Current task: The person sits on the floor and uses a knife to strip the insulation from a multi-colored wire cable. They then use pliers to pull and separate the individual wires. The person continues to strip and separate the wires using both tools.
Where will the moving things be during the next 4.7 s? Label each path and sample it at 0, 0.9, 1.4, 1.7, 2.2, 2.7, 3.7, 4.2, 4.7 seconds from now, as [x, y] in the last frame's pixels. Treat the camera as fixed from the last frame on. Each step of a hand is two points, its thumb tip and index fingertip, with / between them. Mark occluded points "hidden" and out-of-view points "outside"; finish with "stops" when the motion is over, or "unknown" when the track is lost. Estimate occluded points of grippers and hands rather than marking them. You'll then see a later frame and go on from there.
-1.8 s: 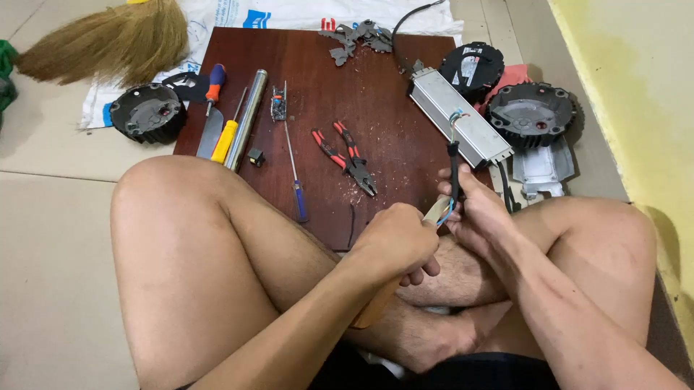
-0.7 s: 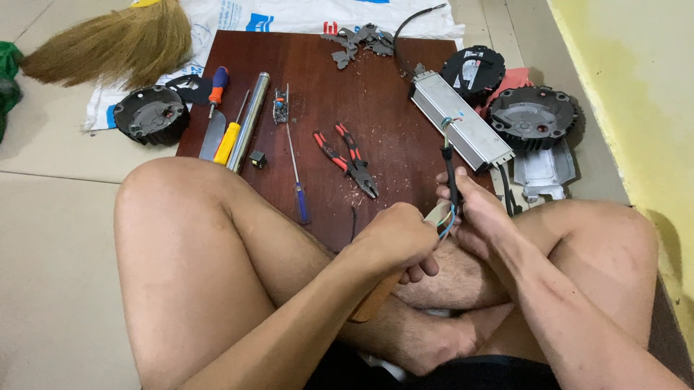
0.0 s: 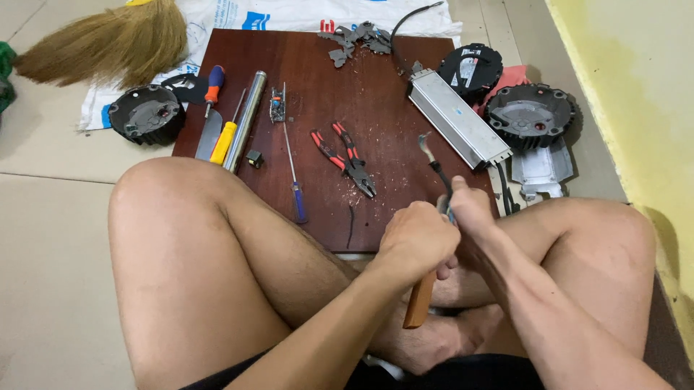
wooden-handled knife: [428, 265] [377, 274] [392, 276] [393, 274] [391, 274] [391, 282] [394, 284] [388, 282] [433, 208]
black cable with multi-colored wires: [447, 190] [421, 207] [423, 204] [424, 204] [419, 205] [414, 208] [427, 201] [419, 200] [448, 195]
left hand: [447, 225]/[456, 260] [405, 220]/[414, 250] [421, 232]/[430, 261] [423, 235]/[428, 261] [414, 226]/[425, 252] [415, 224]/[423, 246] [410, 216]/[409, 234] [409, 223]/[413, 240] [427, 214]/[419, 222]
right hand: [444, 180]/[435, 203] [423, 222]/[418, 221] [419, 221]/[417, 226] [423, 220]/[425, 226] [417, 221]/[416, 228] [423, 228]/[418, 233] [430, 218]/[425, 222] [419, 221]/[422, 215] [445, 215]/[441, 223]

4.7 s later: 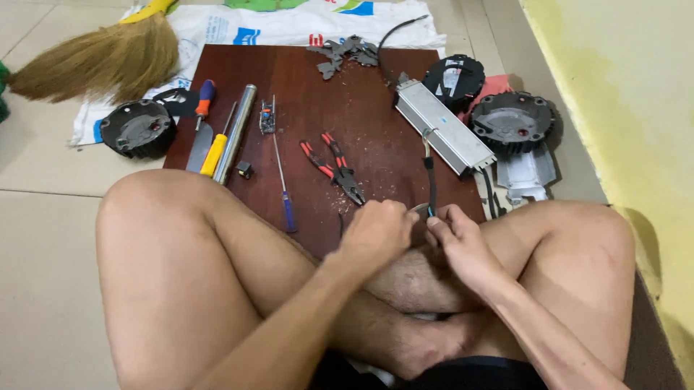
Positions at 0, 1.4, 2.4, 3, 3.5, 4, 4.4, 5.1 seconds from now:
wooden-handled knife: [416, 212] [383, 268] [406, 215] [407, 215] [377, 280] [381, 272] [408, 215] [346, 230]
black cable with multi-colored wires: [433, 199] [411, 208] [420, 202] [421, 200] [418, 203] [416, 207] [424, 200] [416, 195]
left hand: [410, 218]/[404, 226] [405, 213]/[413, 234] [393, 223]/[389, 231] [391, 231]/[387, 226] [404, 222]/[408, 243] [407, 213]/[411, 232] [394, 225]/[390, 227] [364, 182]/[349, 186]
right hand: [430, 219]/[426, 227] [417, 228]/[419, 230] [421, 226]/[420, 230] [419, 227]/[418, 227] [422, 227]/[419, 230] [419, 226]/[417, 227] [422, 226]/[418, 231] [418, 201]/[415, 205]

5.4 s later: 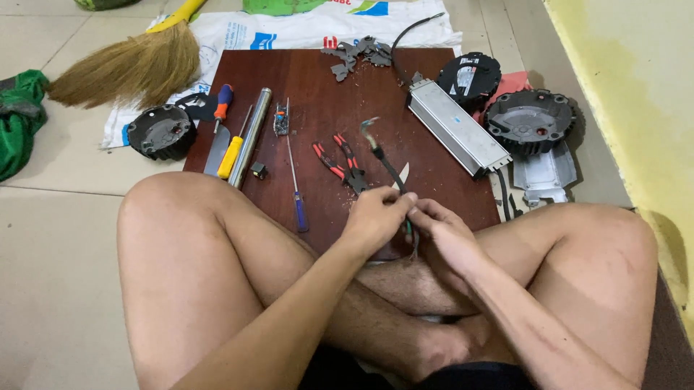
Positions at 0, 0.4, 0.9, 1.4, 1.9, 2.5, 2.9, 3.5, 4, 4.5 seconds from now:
black cable with multi-colored wires: [402, 191] [383, 209] [398, 213] [386, 207] [362, 202] [339, 204] [264, 187] [207, 199] [205, 197] [208, 187]
left hand: [416, 197]/[410, 201] [394, 219]/[387, 217] [403, 231]/[405, 235] [381, 220]/[383, 227] [365, 221]/[359, 226] [340, 220]/[333, 231] [261, 204]/[265, 217] [223, 219]/[231, 226] [205, 214]/[224, 216] [194, 214]/[219, 221]
right hand: [406, 208]/[402, 210] [394, 214]/[391, 217] [395, 217]/[399, 226] [381, 212]/[384, 225] [355, 210]/[356, 226] [338, 216]/[342, 230] [290, 197]/[281, 203] [216, 209]/[223, 223] [223, 217]/[232, 224] [213, 190]/[222, 211]

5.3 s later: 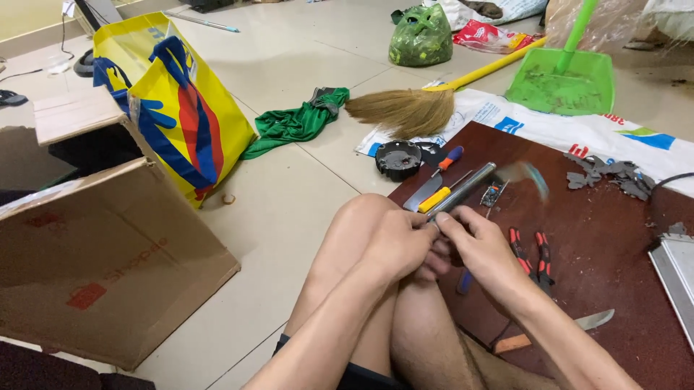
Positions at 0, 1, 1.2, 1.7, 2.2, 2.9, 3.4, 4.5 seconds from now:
black cable with multi-colored wires: [450, 207] [512, 242] [577, 272] [571, 332] [603, 334] [622, 334] [622, 342] [587, 348]
left hand: [440, 228]/[437, 225] [490, 248]/[475, 275] [557, 280]/[538, 298] [556, 312]/[543, 319] [581, 307]/[569, 296] [610, 267]/[608, 295] [590, 303]/[549, 318] [577, 272]/[604, 311]
right hand: [441, 217]/[439, 230] [490, 249]/[500, 267] [562, 280]/[571, 294] [565, 340]/[561, 366] [611, 344]/[615, 371] [636, 363]/[620, 377] [622, 358]/[613, 369] [587, 360]/[578, 378]

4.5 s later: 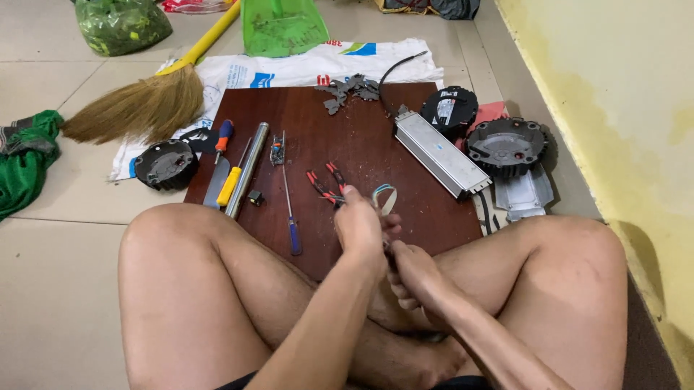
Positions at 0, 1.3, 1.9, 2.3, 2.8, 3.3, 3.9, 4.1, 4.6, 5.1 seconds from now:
wooden-handled knife: [382, 217] [382, 217] [363, 230] [357, 232] [338, 206] [337, 207] [342, 217] [347, 222] [361, 246] [359, 237]
black cable with multi-colored wires: [385, 238] [367, 248] [423, 213] [421, 213] [416, 212] [413, 212] [411, 226] [418, 237] [429, 248] [409, 237]
left hand: [351, 188]/[381, 204] [316, 182]/[321, 182] [373, 219]/[356, 224] [364, 244]/[355, 240] [341, 216]/[340, 220] [345, 212]/[348, 216] [349, 222]/[342, 225] [353, 227]/[344, 226] [368, 246]/[362, 246] [362, 240]/[356, 240]
right hand: [390, 246]/[391, 264] [385, 266]/[375, 282] [419, 220]/[413, 224] [417, 215]/[408, 216] [414, 217]/[408, 218] [414, 215]/[403, 218] [401, 221]/[400, 231] [403, 229]/[392, 232] [407, 221]/[405, 228] [402, 224]/[402, 218]

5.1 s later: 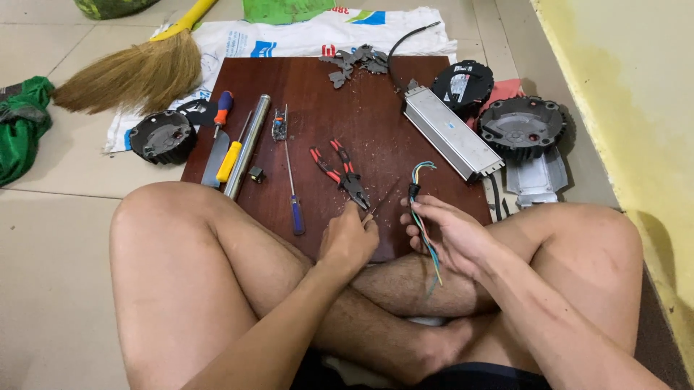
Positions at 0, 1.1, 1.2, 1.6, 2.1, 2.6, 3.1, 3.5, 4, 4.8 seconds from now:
black cable with multi-colored wires: [418, 220] [419, 202] [419, 200] [418, 198] [433, 193] [459, 182] [443, 187] [438, 180] [426, 196] [406, 164]
red and black pliers: [344, 177] [347, 172] [347, 172] [344, 179] [353, 179] [347, 179] [387, 196] [388, 200] [397, 204] [398, 194]
long blue-handled screwdriver: [293, 191] [293, 191] [293, 191] [282, 185] stops
left hand: [369, 223]/[361, 222] [335, 191]/[345, 166] [332, 195]/[343, 169] [343, 195]/[341, 197] [330, 201]/[351, 166] [336, 186]/[334, 186] [374, 217]/[368, 217] [373, 222]/[367, 230] [393, 222]/[390, 227] [415, 216]/[413, 230]
right hand: [411, 207]/[410, 200] [416, 206]/[417, 202] [418, 205]/[419, 202] [418, 202]/[415, 200] [436, 193]/[432, 198] [448, 185]/[451, 187] [443, 186]/[423, 198] [441, 180]/[429, 199] [430, 204]/[424, 214] [465, 166]/[442, 195]

